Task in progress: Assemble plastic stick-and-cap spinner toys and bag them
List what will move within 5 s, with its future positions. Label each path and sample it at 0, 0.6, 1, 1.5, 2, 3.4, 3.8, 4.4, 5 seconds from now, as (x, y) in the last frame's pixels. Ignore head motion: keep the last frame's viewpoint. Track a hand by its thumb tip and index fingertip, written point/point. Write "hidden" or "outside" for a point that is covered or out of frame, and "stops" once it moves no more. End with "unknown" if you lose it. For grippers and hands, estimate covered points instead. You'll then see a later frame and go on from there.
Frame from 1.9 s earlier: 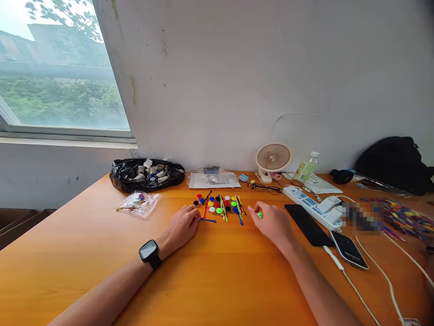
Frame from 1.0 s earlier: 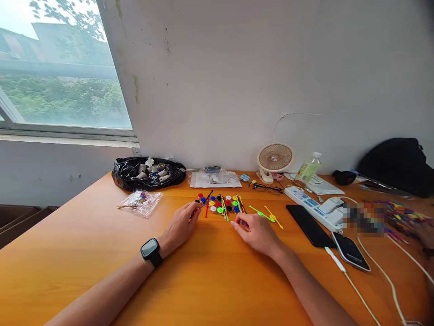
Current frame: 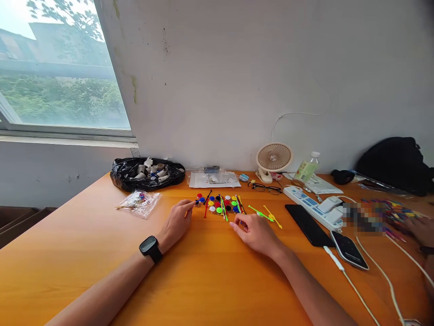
blue plastic stick: (197, 204) (197, 204) (198, 204) (201, 217) (214, 220) (210, 226) (209, 228) (214, 233) (216, 226)
blue round cap: (202, 199) (202, 199) (204, 201) (208, 223) (223, 245) (212, 223) (210, 226) (215, 229) (215, 222)
left hand: (193, 206)/(200, 205) (194, 206)/(200, 206) (192, 209)/(200, 207) (194, 213)/(200, 218) (211, 226)/(209, 217) (216, 229)/(217, 222) (213, 228)/(218, 225) (216, 232)/(218, 223) (213, 224)/(215, 218)
right hand: (233, 222)/(239, 229) (233, 224)/(239, 230) (233, 225)/(238, 231) (228, 227)/(231, 231) (217, 229)/(220, 234) (223, 225)/(220, 230) (223, 226)/(219, 230) (224, 222)/(220, 223) (235, 225)/(227, 220)

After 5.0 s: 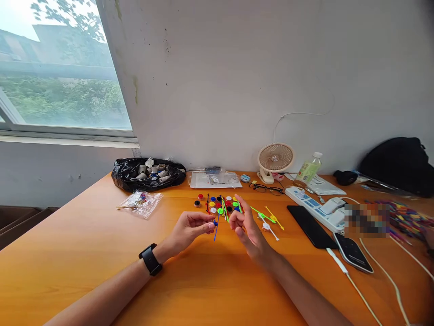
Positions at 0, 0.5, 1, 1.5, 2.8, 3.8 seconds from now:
black plastic stick: (207, 202) (207, 202) (207, 202) (207, 202) (205, 207) (196, 198)
red plastic stick: (209, 210) (209, 210) (209, 210) (209, 210) (200, 217) (197, 218)
left hand: (214, 225)/(216, 219) (214, 222)/(216, 217) (216, 226)/(217, 223) (220, 235)/(220, 229) (204, 219)/(204, 219) (187, 209)/(197, 204)
right hand: (236, 227)/(228, 222) (236, 219)/(239, 248) (224, 227)/(225, 227) (221, 233)/(223, 232) (256, 215)/(259, 220) (247, 215)/(254, 222)

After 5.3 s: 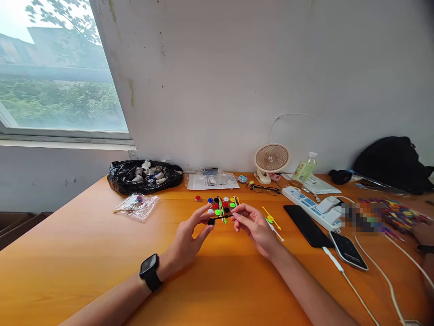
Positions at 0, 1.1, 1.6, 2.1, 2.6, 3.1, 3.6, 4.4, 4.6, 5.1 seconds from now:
black plastic stick: (221, 216) (207, 230) (205, 218) (209, 220) (215, 229) (215, 227) (215, 231) (217, 229) (213, 222) (213, 225)
black round cap: (211, 222) (209, 227) (203, 217) (208, 219) (213, 223) (212, 224) (214, 226) (215, 227) (211, 222) (210, 222)
left hand: (211, 228)/(213, 210) (214, 230)/(214, 225) (207, 218)/(205, 211) (209, 221)/(212, 217) (212, 223)/(214, 219) (211, 222)/(214, 220) (213, 226)/(215, 221) (214, 230)/(212, 225) (211, 224)/(208, 222) (211, 224)/(207, 221)
right hand: (233, 214)/(233, 215) (221, 229)/(216, 231) (230, 233)/(237, 239) (249, 229)/(246, 231) (235, 224)/(227, 215) (233, 222)/(241, 244) (224, 225)/(227, 230) (220, 229)/(218, 227) (227, 215)/(222, 211) (239, 207)/(242, 230)

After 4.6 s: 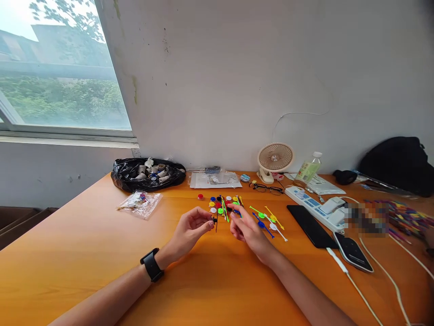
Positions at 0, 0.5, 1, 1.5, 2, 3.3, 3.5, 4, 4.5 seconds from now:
black plastic stick: (216, 221) (216, 223) (219, 228) (257, 205) (279, 218) stops
black round cap: (214, 220) (213, 220) (218, 227) hidden hidden (278, 219) stops
red plastic stick: (197, 213) (197, 213) (197, 213) (197, 215) (196, 216) (192, 200) stops
left hand: (214, 223)/(211, 220) (214, 223)/(211, 220) (218, 232)/(217, 227) (207, 222)/(203, 226) (197, 219)/(188, 226) (187, 204)/(190, 205) (186, 205)/(190, 206) (186, 205)/(188, 207) (183, 203)/(188, 203)
right hand: (230, 214)/(225, 209) (243, 206)/(246, 229) (221, 227)/(224, 233) (256, 205)/(259, 212) (275, 214)/(283, 222) (272, 196)/(280, 212) (271, 197)/(280, 212) stops

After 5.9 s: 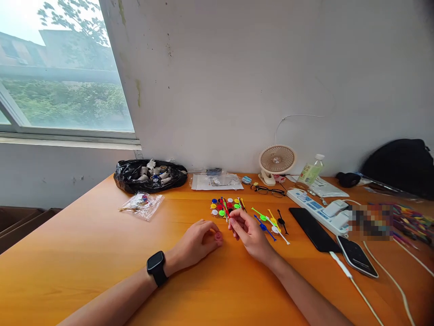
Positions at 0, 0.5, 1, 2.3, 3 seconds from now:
red plastic stick: (229, 219) (212, 232) (211, 232) (217, 226) (216, 224)
red round cap: (218, 237) (214, 228) (214, 228) (217, 226) (213, 218)
left hand: (222, 242)/(220, 238) (220, 235)/(220, 226) (218, 232)/(221, 227) (217, 227)/(218, 223) (209, 217)/(212, 214)
right hand: (230, 219)/(229, 222) (225, 232)/(222, 235) (226, 231)/(221, 234) (233, 239)/(243, 258) (226, 236)/(228, 236)

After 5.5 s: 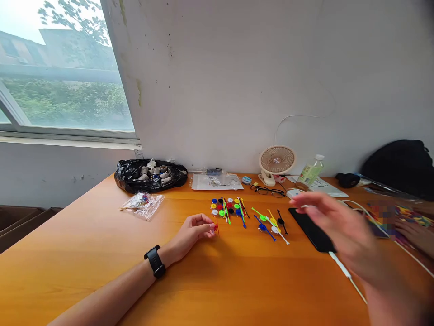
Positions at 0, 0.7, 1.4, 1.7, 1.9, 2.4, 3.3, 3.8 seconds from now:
blue plastic stick: (264, 228) (260, 243) (257, 256) (225, 286) (230, 283) (238, 281) (226, 273) (224, 264)
blue round cap: (262, 227) (259, 243) (256, 256) (224, 287) (232, 285) (234, 277) (224, 271) (222, 263)
black plastic stick: (282, 222) hidden hidden (223, 265) (229, 265) (238, 262) (238, 265) (240, 267)
black round cap: (281, 221) (281, 221) (281, 221) (281, 221) (281, 221) (234, 262) stops
red plastic stick: (217, 225) (213, 225) (214, 228) (223, 231) (224, 230) (236, 251) (231, 253) (231, 248)
white spinner toy: (275, 229) (282, 240) (289, 252) (287, 255) (287, 255) (271, 256) (233, 251) (234, 253)
green spinner toy: (263, 217) (263, 217) (251, 252) (220, 283) (216, 283) (211, 261) stops
yellow spinner toy: (273, 221) (265, 234) (257, 244) (223, 269) (225, 271) (226, 262) (225, 257) (225, 253)
left hand: (216, 225)/(214, 226) (213, 226)/(213, 222) (216, 224)/(214, 224) (222, 236)/(224, 238) (219, 233)/(226, 234) (228, 278)/(240, 250) (233, 292)/(236, 229) (231, 280)/(240, 244)
right hand: (294, 208)/(289, 201) (263, 221)/(260, 210) (264, 260)/(251, 248) (237, 287)/(218, 277) (238, 271)/(227, 251) (263, 265)/(258, 238) (235, 297)/(237, 229) (237, 287)/(231, 233)

